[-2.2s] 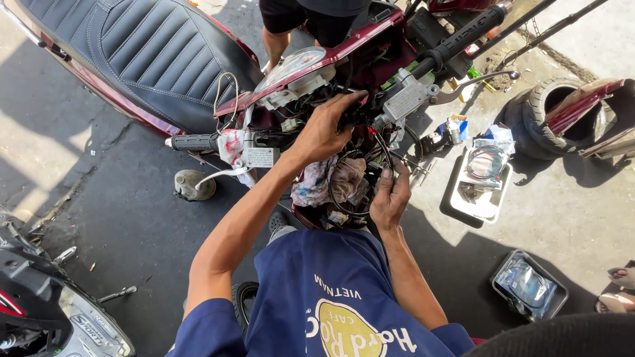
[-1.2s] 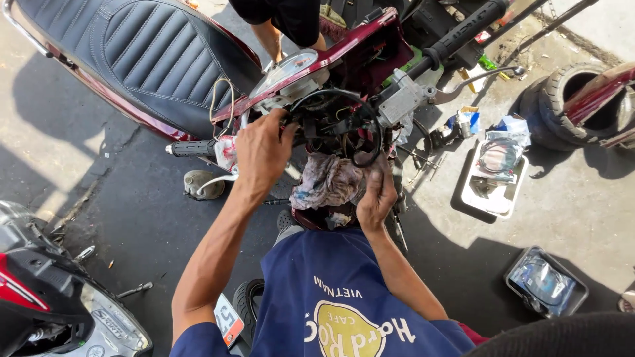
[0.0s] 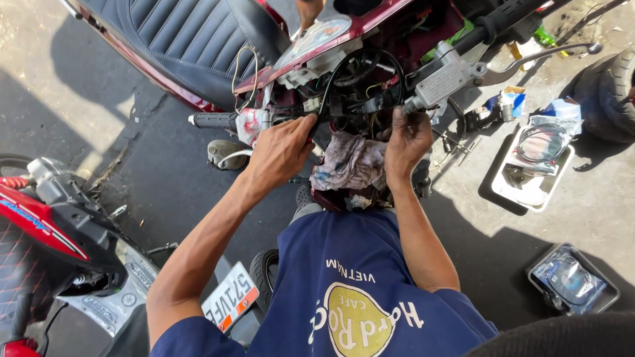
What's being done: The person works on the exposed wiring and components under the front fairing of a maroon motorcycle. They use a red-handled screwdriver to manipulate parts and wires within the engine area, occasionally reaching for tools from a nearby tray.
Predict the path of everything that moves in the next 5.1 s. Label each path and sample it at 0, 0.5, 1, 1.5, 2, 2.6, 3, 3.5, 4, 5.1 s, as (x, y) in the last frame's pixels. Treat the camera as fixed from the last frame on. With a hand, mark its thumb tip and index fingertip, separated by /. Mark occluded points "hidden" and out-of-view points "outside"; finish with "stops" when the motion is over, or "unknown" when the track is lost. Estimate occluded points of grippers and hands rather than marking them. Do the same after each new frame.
black brake hose: (369, 50) (371, 54) (338, 73) (334, 89) (336, 85) (339, 81) (333, 92) (342, 105) (353, 99) (348, 83)
left hand: (309, 147)/(315, 123) (306, 143)/(311, 125) (300, 142)/(308, 125) (302, 133)/(305, 124) (298, 127)/(306, 118) (309, 135)/(305, 125) (307, 140)/(313, 120) (306, 162)/(321, 132) (303, 140)/(303, 135) (306, 128)/(301, 122)
right hand: (400, 109)/(400, 118) (394, 122)/(398, 122) (377, 66)/(351, 49) (378, 71)/(381, 69) (388, 75)/(390, 70) (385, 73)/(377, 70) (381, 76)/(367, 54) (374, 77)/(357, 68) (390, 75)/(382, 72) (398, 71)/(396, 69)

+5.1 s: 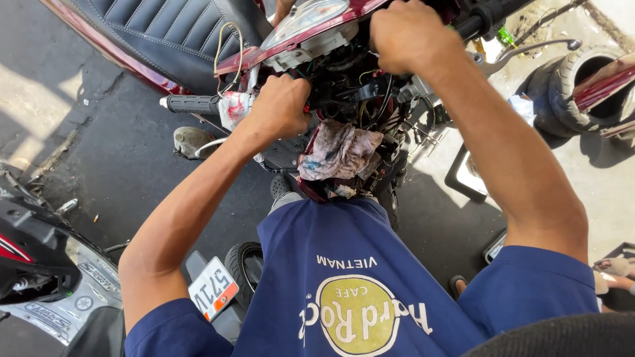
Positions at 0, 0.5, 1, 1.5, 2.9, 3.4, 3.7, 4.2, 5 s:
black brake hose: (342, 67) (343, 67) (342, 63) (343, 68) (378, 60) (382, 70) (363, 70) (368, 98) (405, 84)
left hand: (295, 115)/(292, 107) (299, 117)/(293, 104) (295, 113)/(290, 101) (305, 116)/(300, 94) (308, 118)/(297, 100) (307, 118)/(295, 100) (316, 125)/(308, 103) (322, 126)/(324, 114) (313, 122)/(319, 113)
right hand: (394, 58)/(391, 56) (384, 54)/(386, 50) (382, 57)/(397, 57) (391, 54)/(398, 58) (374, 36)/(383, 32) (365, 53)/(377, 44) (374, 58)/(381, 47) (396, 127)/(391, 98) (407, 127)/(418, 100)

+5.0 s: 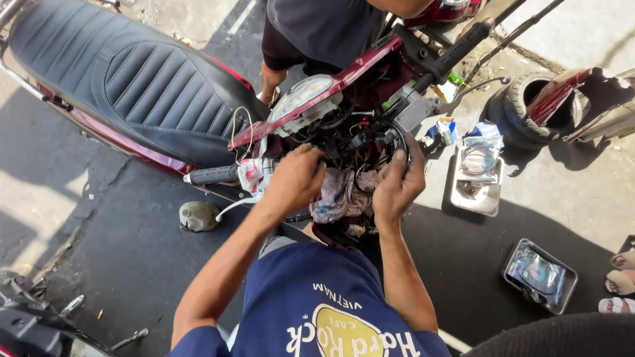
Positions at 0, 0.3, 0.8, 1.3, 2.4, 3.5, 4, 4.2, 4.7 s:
black brake hose: (393, 125) (390, 121) (386, 119) (372, 113) (331, 131) (343, 132) (342, 127) (344, 123) (351, 120)
left hand: (323, 168)/(327, 160) (278, 157)/(285, 158) (310, 147)/(309, 155) (314, 155)/(304, 150) (312, 150)/(310, 150) (312, 144)/(317, 146) (319, 145)/(322, 150) (317, 145)/(318, 150) (321, 150)/(328, 149)
right hand: (403, 157)/(406, 135) (392, 147)/(397, 127) (395, 144)/(396, 126) (371, 129)/(369, 117) (362, 109)/(362, 120) (365, 116)/(367, 102) (363, 107)/(362, 98) (360, 108)/(360, 101) (365, 104)/(362, 99)

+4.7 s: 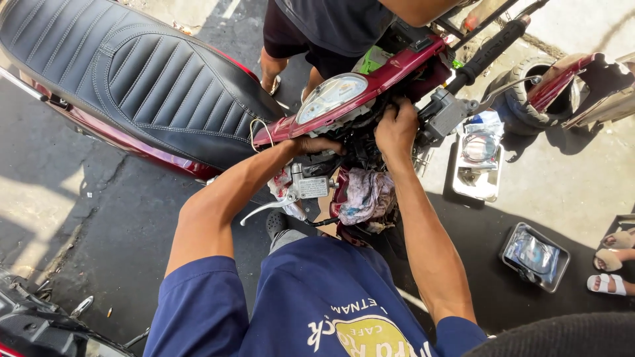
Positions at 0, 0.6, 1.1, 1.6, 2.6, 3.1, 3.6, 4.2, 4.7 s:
black brake hose: (373, 119) (380, 120) (398, 117) (398, 114) (396, 123) (402, 118) (394, 116) (381, 114) (385, 118)
left hand: (339, 148)/(344, 147) (342, 156)/(346, 153) (333, 144)/(345, 151) (329, 140)/(340, 144) (342, 155)/(340, 151) (341, 153)/(332, 155) (354, 153)/(327, 152) (320, 148)/(317, 145) (325, 148)/(325, 143)
right hand: (394, 106)/(389, 100) (396, 109)/(392, 101) (409, 131)/(406, 118) (410, 129)/(406, 115) (395, 147)/(407, 124) (401, 148)/(413, 127) (387, 158)/(399, 129) (392, 154)/(395, 122) (392, 158)/(392, 124)

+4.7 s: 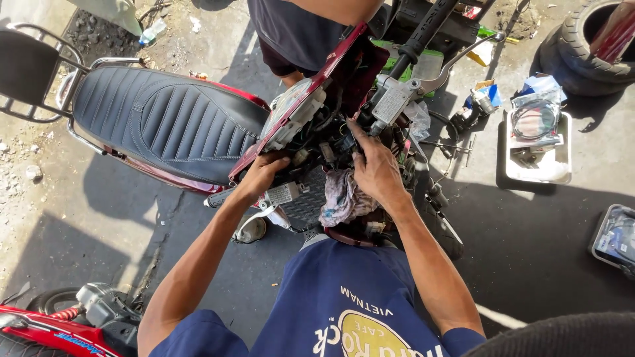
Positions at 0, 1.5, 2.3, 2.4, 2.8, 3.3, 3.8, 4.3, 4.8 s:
black brake hose: (343, 117) (350, 127) (353, 139) (352, 140) (351, 138) (352, 130) stops
maroon handlebar cover with speedometer: (292, 109) (302, 120) stops
left hand: (289, 157)/(294, 151) (301, 193)/(303, 178) (299, 195)/(305, 184) (298, 193)/(304, 183) (299, 193)/(304, 183) (301, 198)/(307, 185) (302, 194)/(307, 184) (307, 195)/(307, 186) (309, 186)/(308, 182)
right hand: (355, 155)/(348, 122) (351, 155)/(351, 121) (353, 163)/(363, 144) (356, 165)/(362, 149) (352, 155)/(362, 141) (355, 141)/(358, 129) (350, 145)/(361, 130) (357, 136)/(357, 130) (359, 143)/(362, 133)

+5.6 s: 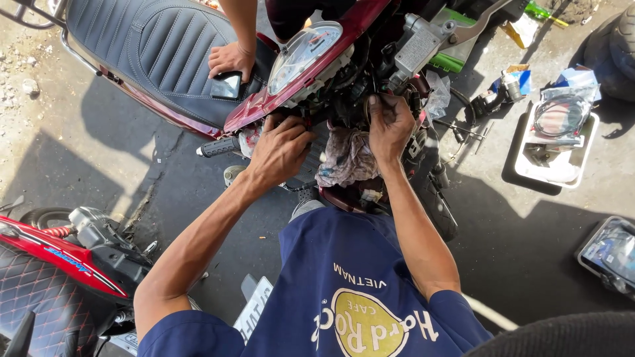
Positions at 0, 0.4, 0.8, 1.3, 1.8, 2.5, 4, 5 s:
black brake hose: (375, 85) (373, 81) (374, 84) (313, 116) (310, 120) (313, 122) (329, 119) (329, 121)
maroon handlebar cover with speedometer: (312, 61) (312, 61) (312, 61) (312, 61) (312, 61) (322, 63) (324, 71) (323, 70)
left hand: (309, 148)/(312, 137) (309, 147)/(313, 145) (306, 146)/(314, 142) (305, 151)/(313, 146) (307, 161)/(308, 158) (259, 139)/(264, 89) (320, 67)/(300, 36) (323, 65)/(301, 41)
right hand: (373, 97)/(377, 101) (374, 94)/(379, 99) (373, 94)/(381, 96) (311, 127)/(313, 130) (312, 127)/(315, 142) (301, 131)/(305, 147) (306, 130)/(306, 145) (306, 130)/(308, 145)

